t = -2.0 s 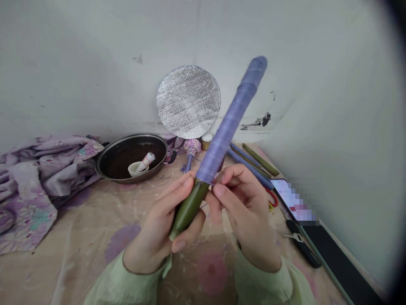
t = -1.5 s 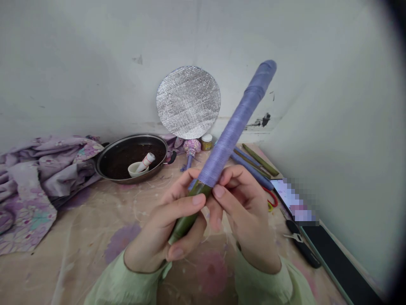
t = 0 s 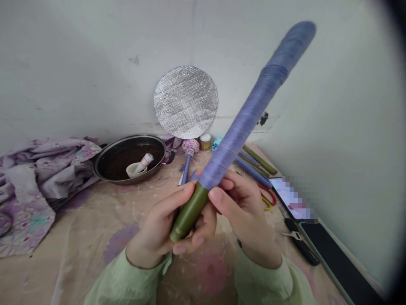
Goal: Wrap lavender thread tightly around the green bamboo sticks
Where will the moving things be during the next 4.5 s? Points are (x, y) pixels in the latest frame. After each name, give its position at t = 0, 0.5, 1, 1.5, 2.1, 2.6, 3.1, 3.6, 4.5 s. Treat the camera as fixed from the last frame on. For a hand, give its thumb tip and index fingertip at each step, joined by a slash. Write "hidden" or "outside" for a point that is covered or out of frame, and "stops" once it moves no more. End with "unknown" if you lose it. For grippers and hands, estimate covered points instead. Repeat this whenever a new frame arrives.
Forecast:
green bamboo stick wrapped in lavender thread: (239, 134) (223, 145) (233, 136) (237, 141) (237, 132) (238, 130) (228, 126) (230, 128) (243, 110)
left hand: (195, 180)/(232, 198) (200, 186)/(210, 210) (203, 182)/(199, 170) (203, 188)/(201, 171) (197, 187)/(196, 168) (193, 184)/(197, 176) (193, 180)/(192, 169) (192, 178)/(195, 173) (196, 179)/(188, 190)
right hand: (204, 186)/(213, 204) (196, 183)/(205, 203) (203, 174)/(205, 189) (202, 174)/(205, 185) (205, 182)/(205, 188) (200, 192)/(206, 200) (206, 184)/(210, 193) (200, 185)/(206, 193) (201, 185)/(208, 196)

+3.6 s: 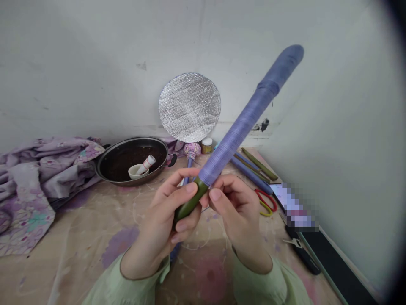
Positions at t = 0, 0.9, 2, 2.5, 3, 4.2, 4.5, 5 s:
green bamboo stick wrapped in lavender thread: (237, 135) (250, 119) (239, 122) (239, 125) (244, 122) (270, 131) (278, 135) (255, 136)
left hand: (199, 181)/(201, 176) (204, 182)/(195, 193) (199, 181)/(193, 216) (195, 177)/(192, 221) (196, 175)/(213, 208) (203, 180)/(220, 211) (221, 199)/(210, 176) (212, 191)/(218, 171)
right hand: (207, 188)/(212, 196) (208, 188)/(215, 199) (206, 189)/(212, 197) (207, 188)/(215, 199) (214, 188)/(216, 193) (221, 195)/(199, 197) (224, 181)/(210, 184) (216, 178)/(212, 187)

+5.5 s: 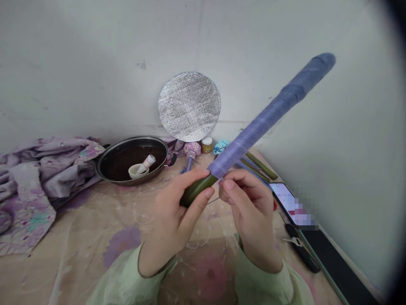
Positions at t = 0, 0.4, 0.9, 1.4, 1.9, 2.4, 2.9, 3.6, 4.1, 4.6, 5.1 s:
green bamboo stick wrapped in lavender thread: (254, 132) (251, 136) (252, 133) (255, 133) (254, 134) (265, 131) (266, 126) (254, 133) (244, 132) (250, 129) (243, 129)
right hand: (223, 179)/(222, 188) (224, 179)/(223, 188) (221, 181)/(221, 192) (218, 182)/(218, 193) (218, 185)/(217, 194) (213, 189)/(213, 203) (209, 194)/(213, 207) (217, 184)/(220, 197) (216, 186)/(218, 199) (217, 185)/(217, 196) (211, 183)/(213, 193)

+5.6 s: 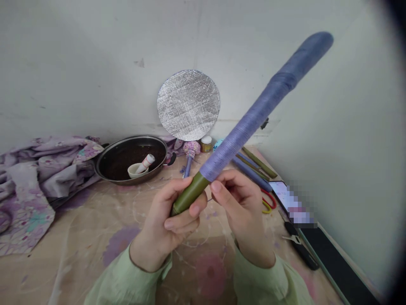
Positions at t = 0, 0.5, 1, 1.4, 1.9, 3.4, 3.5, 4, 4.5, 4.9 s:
green bamboo stick wrapped in lavender thread: (247, 127) (250, 127) (238, 135) (256, 128) (239, 135) (231, 144) (232, 142) (256, 132) (275, 136) (258, 120)
left hand: (194, 180)/(200, 204) (194, 180)/(201, 202) (208, 187)/(207, 178) (208, 193)/(208, 168) (202, 185)/(207, 171) (190, 181)/(198, 194) (188, 181)/(200, 194) (198, 180)/(210, 213) (207, 188)/(213, 168) (199, 181)/(205, 175)
right hand: (207, 183)/(211, 191) (207, 182)/(209, 178) (214, 180)/(209, 181) (209, 181)/(208, 176) (212, 183)/(214, 193) (206, 186)/(210, 194) (205, 186)/(209, 192) (210, 190)/(201, 189) (211, 179)/(212, 182) (204, 185)/(208, 179)

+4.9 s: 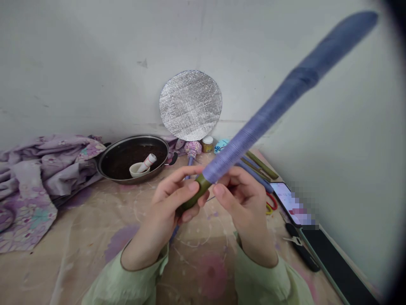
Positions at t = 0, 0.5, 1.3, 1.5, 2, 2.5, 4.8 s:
green bamboo stick wrapped in lavender thread: (263, 121) (249, 113) (235, 139) (241, 124) (235, 129) (231, 137) (264, 122)
left hand: (204, 181)/(209, 175) (207, 194)/(202, 179) (207, 179)/(215, 191) (212, 181)/(222, 191) (221, 194)/(211, 186) (213, 186)/(212, 186) (203, 179)/(229, 182)
right hand: (208, 185)/(211, 179) (212, 184)/(214, 191) (218, 180)/(220, 191) (220, 181)/(224, 191) (214, 186)/(218, 195) (216, 186)/(220, 196) (220, 187)/(206, 185)

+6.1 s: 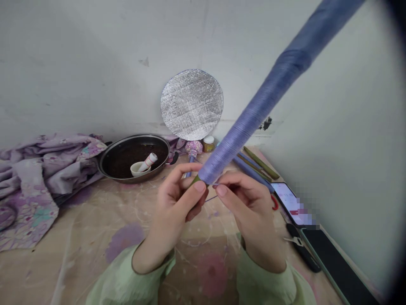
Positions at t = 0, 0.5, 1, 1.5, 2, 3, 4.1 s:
green bamboo stick wrapped in lavender thread: (254, 115) (245, 112) (237, 116) (245, 122) (251, 122) (246, 114) (237, 110)
left hand: (205, 179)/(203, 172) (201, 170)/(194, 188) (201, 170)/(209, 188) (210, 187)/(213, 192) (207, 187)/(217, 196) (192, 186)/(218, 202) (210, 190)/(218, 192)
right hand: (212, 187)/(213, 191) (210, 189)/(212, 195) (209, 188)/(210, 192) (214, 185)/(217, 195) (214, 190)/(220, 197) (215, 191)/(222, 197) (217, 181)/(225, 191)

